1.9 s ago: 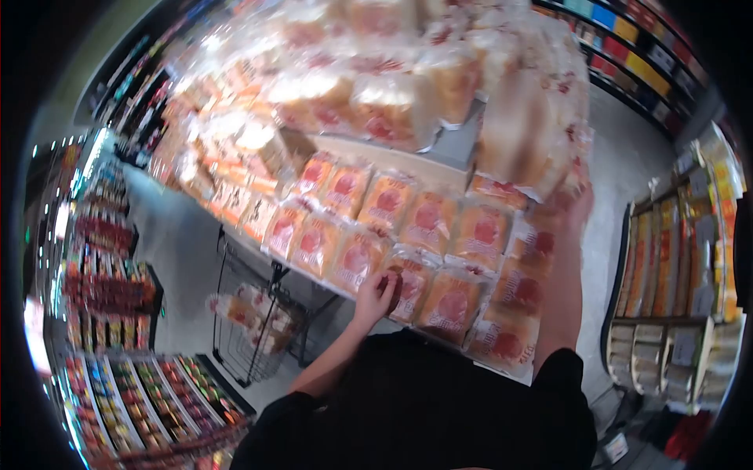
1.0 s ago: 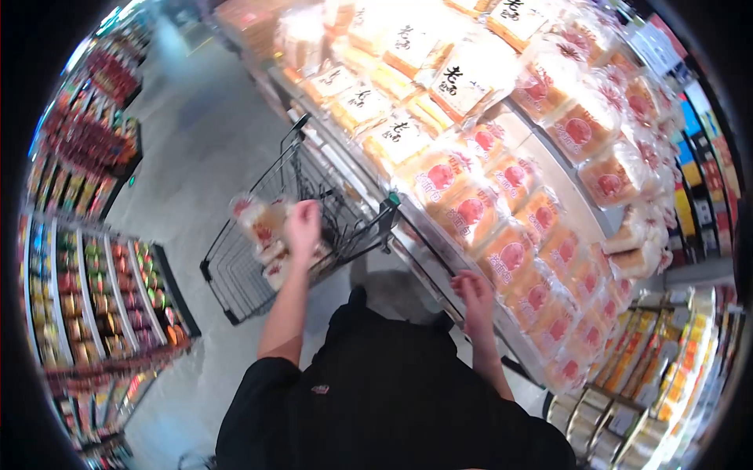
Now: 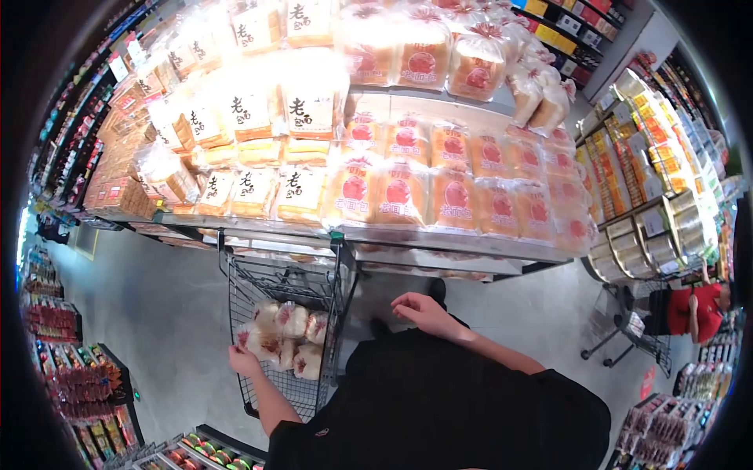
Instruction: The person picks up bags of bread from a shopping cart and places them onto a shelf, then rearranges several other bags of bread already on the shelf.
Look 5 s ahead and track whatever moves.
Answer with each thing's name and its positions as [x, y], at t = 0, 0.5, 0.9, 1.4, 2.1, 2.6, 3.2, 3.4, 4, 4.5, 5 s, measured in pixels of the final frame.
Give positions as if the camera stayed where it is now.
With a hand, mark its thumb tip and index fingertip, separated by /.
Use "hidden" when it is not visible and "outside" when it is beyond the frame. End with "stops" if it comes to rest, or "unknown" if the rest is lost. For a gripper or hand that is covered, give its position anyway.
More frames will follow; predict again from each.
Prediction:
bag of bread with red print: [258, 341] [279, 292] [454, 189] [502, 186] [509, 187] [498, 177] [489, 177] [487, 178] [505, 180] [519, 171] [521, 156]
left hand: [239, 343]/[239, 348] [243, 305]/[245, 303] [456, 165]/[455, 166] [526, 175]/[505, 147] [494, 159]/[513, 179] [486, 163]/[511, 174] [480, 165]/[503, 174] [480, 166]/[502, 175] [520, 180]/[508, 172] [540, 136]/[536, 134] [540, 119]/[539, 127]
right hand: [398, 308]/[393, 306] [407, 276]/[401, 267] [486, 226]/[499, 171] [514, 213]/[534, 179] [558, 177]/[540, 170] [541, 151]/[532, 142] [537, 144]/[511, 140] [537, 144]/[510, 142] [543, 157]/[531, 152] [557, 157]/[540, 151] [564, 143]/[552, 134]

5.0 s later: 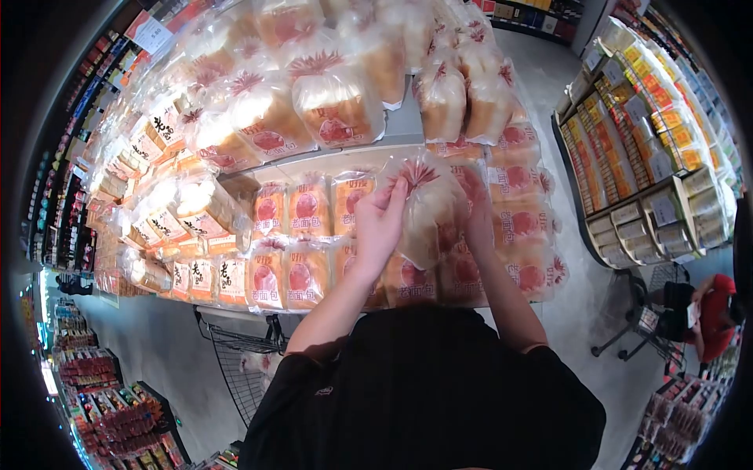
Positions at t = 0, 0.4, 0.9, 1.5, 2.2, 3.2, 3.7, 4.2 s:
bag of bread with red print: [425, 211] [426, 213] [455, 195] [452, 130] [450, 127] [458, 129] [449, 134] [450, 135]
left hand: [404, 185]/[413, 191] [415, 212]/[409, 177] [456, 175]/[453, 161] [463, 119]/[452, 108] [451, 102]/[451, 101] [453, 155]/[423, 143] [430, 154]/[445, 166] [426, 153]/[446, 158]
right hand: [479, 186]/[467, 170] [463, 221]/[465, 203] [460, 229]/[470, 212] [482, 133]/[468, 125] [480, 138]/[470, 131] [520, 91]/[505, 84] [512, 100]/[493, 97] [527, 106]/[508, 97]

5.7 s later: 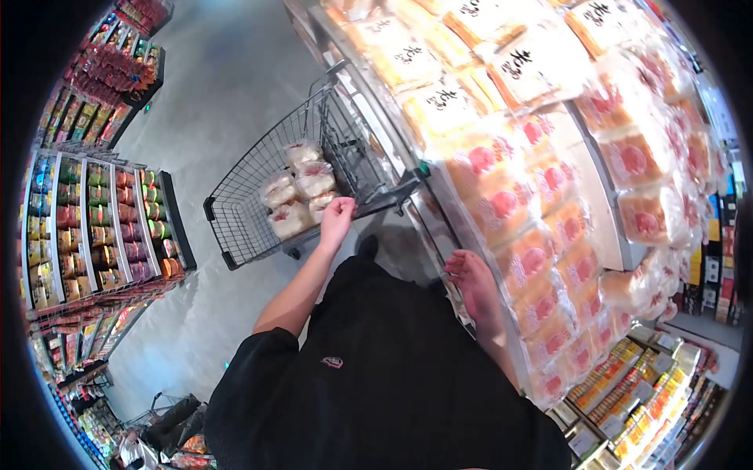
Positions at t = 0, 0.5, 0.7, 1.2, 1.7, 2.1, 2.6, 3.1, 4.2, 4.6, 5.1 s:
bag of bread with red print: [304, 156] [301, 140] [306, 136] [310, 144] [302, 135] [490, 292] [598, 382] [596, 309] [623, 293] [616, 292] [603, 287]
left hand: [351, 201]/[353, 201] [307, 153]/[303, 146] [308, 152]/[307, 146] [290, 150]/[292, 149] [273, 132]/[275, 127] [465, 192]/[475, 193] [596, 355]/[606, 362] [555, 278]/[567, 261] [598, 243]/[592, 264] [591, 251]/[578, 261] [584, 240]/[573, 258]
right hand: [469, 257]/[456, 254] [395, 246]/[385, 247] [393, 247]/[385, 249] [401, 243]/[393, 245] [411, 260]/[401, 259] [473, 303]/[517, 269] [537, 343]/[579, 338] [567, 316]/[587, 316] [609, 301]/[607, 294] [605, 297]/[603, 291] [601, 294]/[594, 277]

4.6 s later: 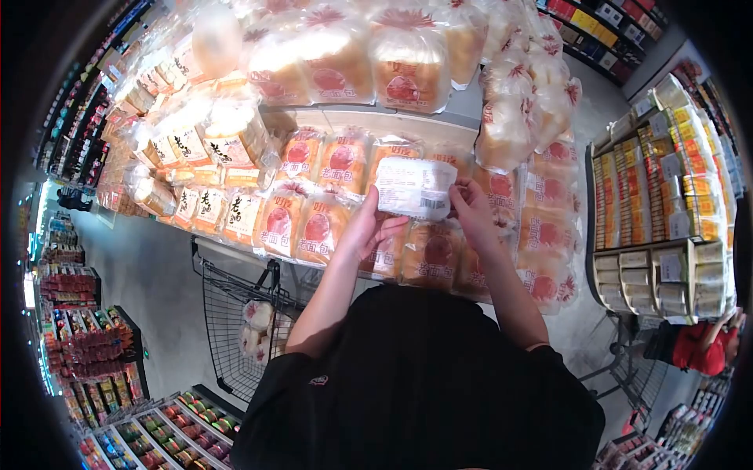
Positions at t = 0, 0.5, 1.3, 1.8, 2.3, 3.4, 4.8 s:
bag of bread with red print: [415, 188] [415, 195] [423, 201] [434, 217] [466, 213] [574, 187] [548, 151]
left hand: [372, 187]/[394, 197] [372, 181]/[398, 196] [394, 202]/[388, 181] [417, 180]/[414, 171] [475, 200]/[477, 189] [608, 176]/[609, 164] [544, 187]/[547, 166]
right hand: [452, 187]/[450, 183] [457, 186]/[444, 178] [465, 178]/[444, 171] [462, 212]/[471, 184] [511, 209]/[485, 190] [577, 216]/[571, 200] [579, 174]/[570, 162]

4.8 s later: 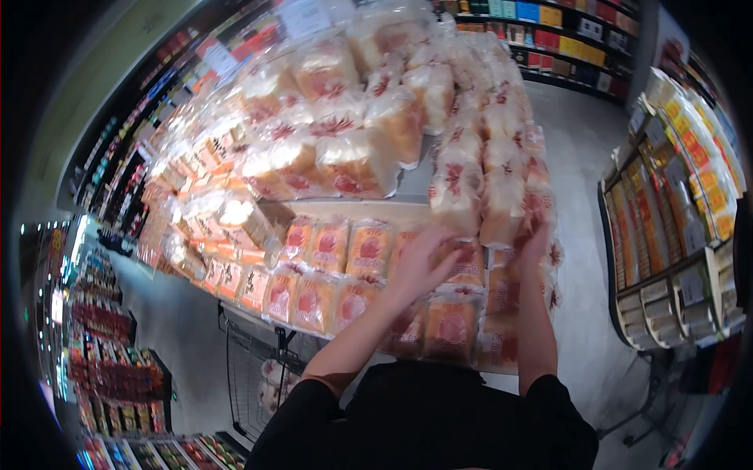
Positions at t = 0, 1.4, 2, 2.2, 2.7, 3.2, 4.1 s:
bag of bread with red print: hidden [251, 391] [259, 389] [258, 392] [252, 395] [212, 379] [291, 332]
left hand: [456, 254]/[457, 233] [259, 391]/[259, 392] [259, 395]/[258, 395] [253, 397]/[253, 397] [245, 399]/[246, 398] [203, 387]/[203, 387] [246, 330]/[243, 335]
right hand: [544, 223]/[537, 212] [269, 391]/[270, 386] [269, 397]/[276, 394] [265, 396]/[271, 391] [261, 400]/[267, 396] [262, 397]/[268, 394] [319, 356]/[339, 327]

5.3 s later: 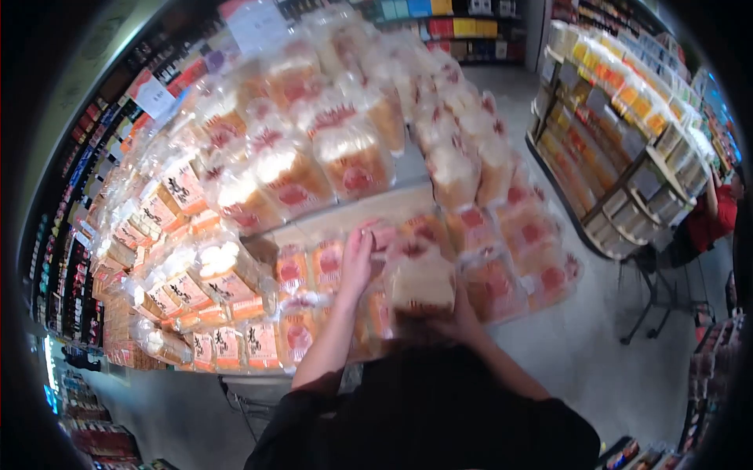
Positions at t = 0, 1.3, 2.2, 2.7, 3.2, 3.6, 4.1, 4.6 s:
bag of bread with red print: [421, 286] [401, 257] [406, 262] [413, 270] [420, 243] [424, 231] [413, 220] [417, 209]
left hand: [373, 232]/[381, 221] [367, 255]/[402, 264] [380, 269]/[403, 274] [394, 265]/[382, 251] [411, 263]/[397, 226] [418, 200]/[418, 192] [378, 227]/[387, 221] [383, 209]/[401, 204]
right hand: [431, 320]/[453, 270] [448, 235]/[421, 236] [443, 233]/[427, 226] [435, 249]/[437, 226] [440, 251]/[454, 215] [430, 238]/[455, 203] [432, 233]/[447, 212] [443, 212]/[441, 203]

